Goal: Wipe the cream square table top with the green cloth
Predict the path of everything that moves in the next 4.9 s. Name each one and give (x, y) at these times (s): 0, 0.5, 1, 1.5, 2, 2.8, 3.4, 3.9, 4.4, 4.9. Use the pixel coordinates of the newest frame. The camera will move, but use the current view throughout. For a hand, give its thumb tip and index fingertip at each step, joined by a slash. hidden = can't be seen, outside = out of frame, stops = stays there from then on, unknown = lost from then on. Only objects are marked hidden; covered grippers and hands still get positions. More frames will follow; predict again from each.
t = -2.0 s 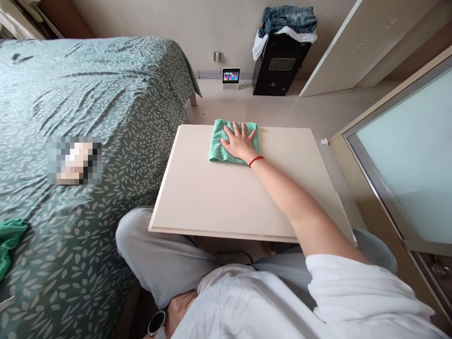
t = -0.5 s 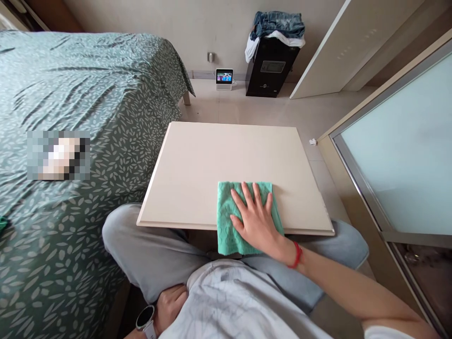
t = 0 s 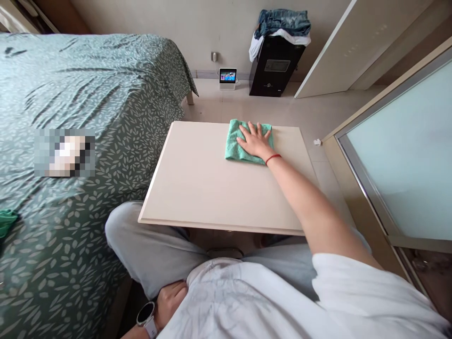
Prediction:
folded mint green cloth: (249, 141) (251, 179) (255, 159) (255, 173) (262, 165) (272, 210) (265, 142) (280, 217) (276, 139) (299, 219)
right hand: (237, 138)/(238, 127) (238, 174)/(240, 158) (242, 153)/(245, 140) (242, 168)/(244, 154) (248, 159)/(249, 147) (252, 206)/(250, 183) (251, 138)/(257, 126) (262, 218)/(258, 194) (262, 134)/(265, 123) (282, 216)/(276, 193)

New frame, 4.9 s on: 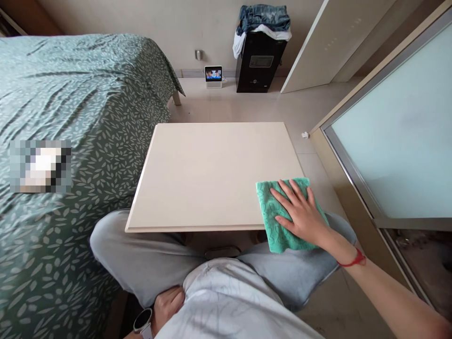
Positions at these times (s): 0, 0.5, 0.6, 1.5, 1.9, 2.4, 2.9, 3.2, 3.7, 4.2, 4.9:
folded mint green cloth: (290, 214) (275, 138) (274, 135) (276, 163) (266, 146) (264, 198) (242, 137) (242, 182) (227, 154) (225, 165) (210, 146)
right hand: (273, 212)/(266, 190) (262, 135)/(263, 124) (261, 130)/(263, 120) (257, 162)/(260, 145) (246, 147)/(250, 130) (243, 201)/(241, 177) (226, 137)/(230, 123) (223, 184)/(224, 163) (210, 155)/(213, 139) (208, 167)/(209, 148) (193, 145)/(197, 131)

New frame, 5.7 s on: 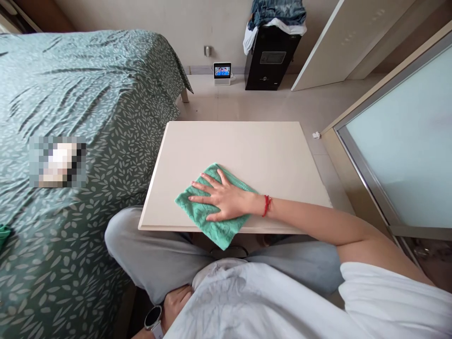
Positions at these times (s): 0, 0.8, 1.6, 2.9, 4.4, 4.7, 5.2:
folded mint green cloth: (216, 204) (199, 166) (181, 140) (183, 153) (226, 212) (220, 174) (224, 147)
right hand: (203, 217)/(187, 196) (184, 173)/(180, 152) (166, 138)/(165, 126) (166, 160)/(161, 144) (207, 222)/(202, 195) (204, 174)/(204, 156) (205, 152)/(206, 136)

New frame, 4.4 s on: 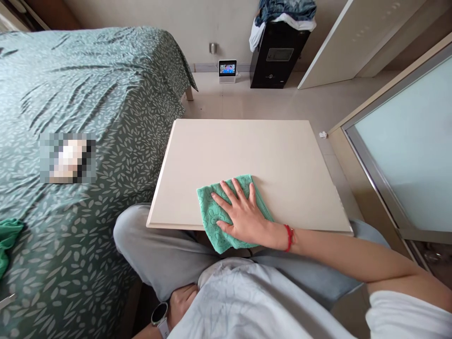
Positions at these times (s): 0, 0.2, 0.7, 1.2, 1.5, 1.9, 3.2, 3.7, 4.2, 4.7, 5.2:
folded mint green cloth: (233, 212) (227, 173) (231, 146) (241, 187) (235, 137) (236, 145) (262, 183) (264, 158) (265, 151) (282, 206) (273, 133)
right hand: (214, 221)/(208, 194) (211, 173)/(210, 155) (212, 151)/(213, 134) (220, 200)/(217, 173) (218, 140)/(221, 125) (218, 150)/(221, 132) (244, 188)/(239, 167) (247, 160)/(243, 145) (250, 153)/(248, 138) (264, 208)/(256, 186) (257, 133)/(256, 121)

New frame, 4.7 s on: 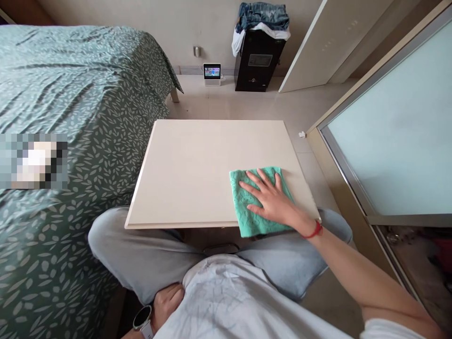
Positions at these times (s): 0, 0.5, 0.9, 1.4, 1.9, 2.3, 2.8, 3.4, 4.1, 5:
folded mint green cloth: (261, 201) (252, 133) (270, 202) (270, 140) (277, 161) (296, 200) (281, 136) (166, 133) (178, 204) (282, 138)
right hand: (244, 203)/(237, 183) (237, 133)/(237, 122) (252, 204)/(245, 183) (256, 141)/(253, 130) (264, 160)/(262, 145) (284, 194)/(280, 175) (274, 123)/(276, 119) (148, 136)/(151, 128) (169, 229)/(150, 212) (275, 131)/(276, 122)

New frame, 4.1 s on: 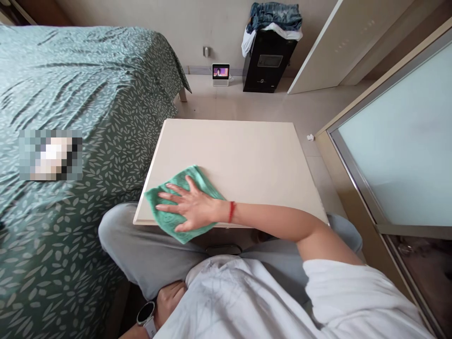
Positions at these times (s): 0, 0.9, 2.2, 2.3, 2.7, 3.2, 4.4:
folded mint green cloth: (184, 202) (290, 140) (298, 167) (294, 167) (177, 168) (260, 167) (266, 206)
right hand: (174, 226)/(157, 209) (283, 132)/(284, 124) (285, 155)/(292, 143) (280, 157)/(288, 145) (153, 178)/(158, 156) (242, 166)/(243, 150) (246, 211)/(243, 188)

